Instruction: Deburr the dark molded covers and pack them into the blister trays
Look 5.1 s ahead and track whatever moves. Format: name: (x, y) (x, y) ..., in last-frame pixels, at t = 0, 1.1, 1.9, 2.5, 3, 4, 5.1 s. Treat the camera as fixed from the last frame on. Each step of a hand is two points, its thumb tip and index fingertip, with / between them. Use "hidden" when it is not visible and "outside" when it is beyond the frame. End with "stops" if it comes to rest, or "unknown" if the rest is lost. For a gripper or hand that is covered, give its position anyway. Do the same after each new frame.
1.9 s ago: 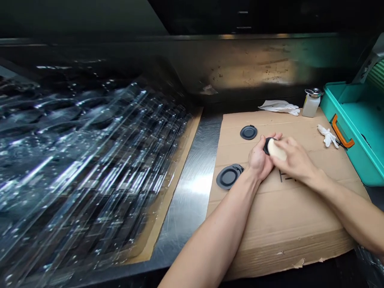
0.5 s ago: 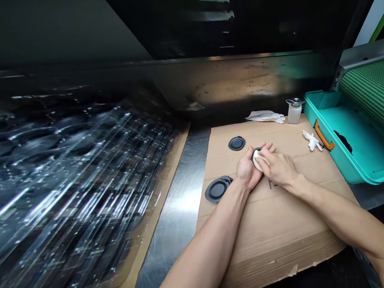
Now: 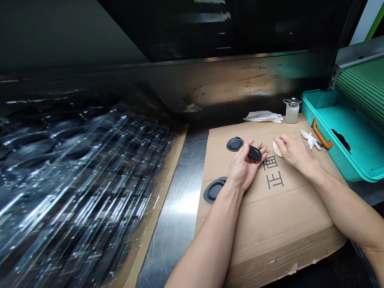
round black plastic cover: (254, 153) (266, 164) (269, 168) (268, 169) (267, 166) (258, 157) (253, 157)
cream half-round sponge: (278, 149) hidden hidden hidden hidden (283, 148) (258, 152)
small crumpled white cloth: (311, 140) (268, 156) (284, 170) (285, 173) (284, 169) (302, 144) (302, 144)
left hand: (247, 143)/(256, 141) (258, 144)/(278, 154) (265, 145)/(279, 164) (265, 145)/(277, 165) (258, 147)/(276, 159) (246, 149)/(269, 150) (249, 145)/(262, 142)
right hand: (280, 138)/(282, 140) (266, 155)/(267, 157) (271, 158)/(276, 163) (272, 158)/(276, 163) (273, 154)/(273, 158) (298, 126)/(301, 120) (254, 167)/(252, 160)

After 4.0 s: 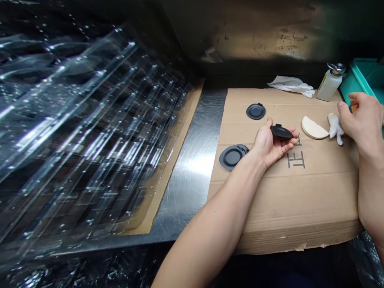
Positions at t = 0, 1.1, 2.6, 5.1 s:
round black plastic cover: (281, 132) (277, 132) (271, 166) hidden
cream half-round sponge: (314, 129) (286, 126) (304, 130) (304, 130)
stack of round black covers: (233, 157) (233, 157) (233, 157) (250, 160)
left hand: (271, 120)/(295, 127) (274, 116)/(290, 116) (213, 151)/(204, 141) (258, 171)/(260, 151)
right hand: (337, 105)/(341, 100) (279, 141)/(276, 134) (270, 177)/(272, 161) unknown

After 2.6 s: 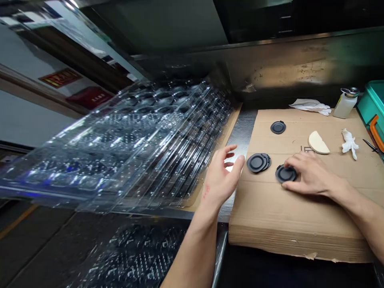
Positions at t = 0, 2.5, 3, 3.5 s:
stack of round black covers: (259, 162) (269, 165) (272, 264) (270, 245)
left hand: (245, 156)/(239, 149) (275, 176)/(278, 160) (285, 274)/(283, 250) (265, 233)/(272, 231)

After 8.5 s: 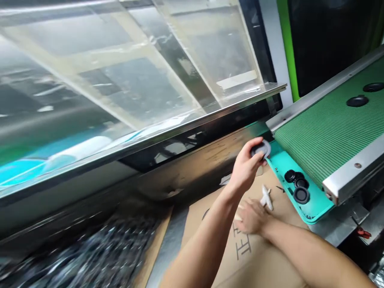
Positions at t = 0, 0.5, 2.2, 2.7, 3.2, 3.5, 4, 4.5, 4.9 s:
cream half-round sponge: (219, 222) (213, 223) (218, 230) stops
small crumpled white cloth: (266, 198) (266, 198) (231, 201) (245, 154) (219, 224) (226, 223) (231, 221) (225, 220) (227, 221)
round black plastic cover: (260, 150) (211, 225) (222, 232) (219, 230) (221, 231) (224, 234) (222, 235) (219, 230) (224, 231)
left hand: (268, 153)/(263, 141) (206, 218)/(219, 219) (212, 217)/(235, 214) (206, 216)/(226, 215) (213, 214)/(229, 223) (214, 216)/(234, 230) (213, 217)/(232, 234) (212, 218)/(225, 220) (217, 215)/(231, 224)

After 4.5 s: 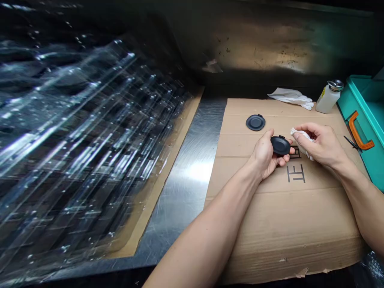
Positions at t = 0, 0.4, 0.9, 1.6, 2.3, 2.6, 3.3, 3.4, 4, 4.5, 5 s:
cream half-round sponge: (309, 146) (309, 146) (309, 146) (309, 146) (309, 146) (306, 146) (321, 154) stops
small crumpled white cloth: (304, 140) (297, 142) (298, 144) (310, 133) (323, 139) (329, 129) (343, 105) (354, 88) (345, 83) (296, 136) (291, 141)
round black plastic cover: (280, 146) (287, 150) (290, 153) (277, 142) (276, 140) (277, 140) (282, 141) (284, 140) (287, 142) (286, 139) (284, 143)
left hand: (272, 129)/(291, 140) (283, 129)/(297, 148) (285, 129)/(297, 155) (269, 127)/(290, 138) (266, 126)/(287, 133) (266, 126)/(287, 132) (273, 123)/(291, 132) (275, 122)/(292, 134) (278, 122)/(294, 135) (277, 120)/(289, 134) (282, 124)/(292, 133)
right hand: (295, 134)/(293, 135) (291, 142)/(291, 144) (291, 142)/(291, 146) (304, 132)/(300, 133) (309, 134)/(314, 132) (303, 152)/(303, 140) (344, 104)/(339, 100) (353, 88)/(349, 84) (347, 83)/(344, 85) (290, 136)/(287, 136) (288, 132)/(286, 136)

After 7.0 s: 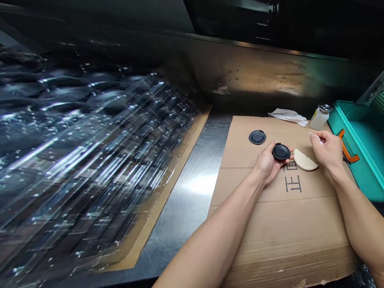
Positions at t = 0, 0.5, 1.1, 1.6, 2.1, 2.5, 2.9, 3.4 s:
cream half-round sponge: (305, 162) (305, 162) (305, 162) (300, 146) (276, 156) (294, 138) (289, 153) (291, 161)
small crumpled white cloth: (316, 137) (302, 143) (316, 137) (336, 162) stops
left hand: (274, 142)/(288, 146) (277, 142)/(289, 145) (282, 142)/(292, 147) (270, 141)/(281, 139) (272, 140)/(283, 140) (271, 139)/(283, 142) (271, 137)/(284, 138) (279, 139)/(287, 143)
right hand: (312, 134)/(311, 138) (300, 142)/(299, 143) (314, 137)/(310, 138) (292, 152)/(293, 141) (275, 155)/(270, 146) (287, 147)/(287, 136) (284, 155)/(284, 146) (287, 155)/(285, 156)

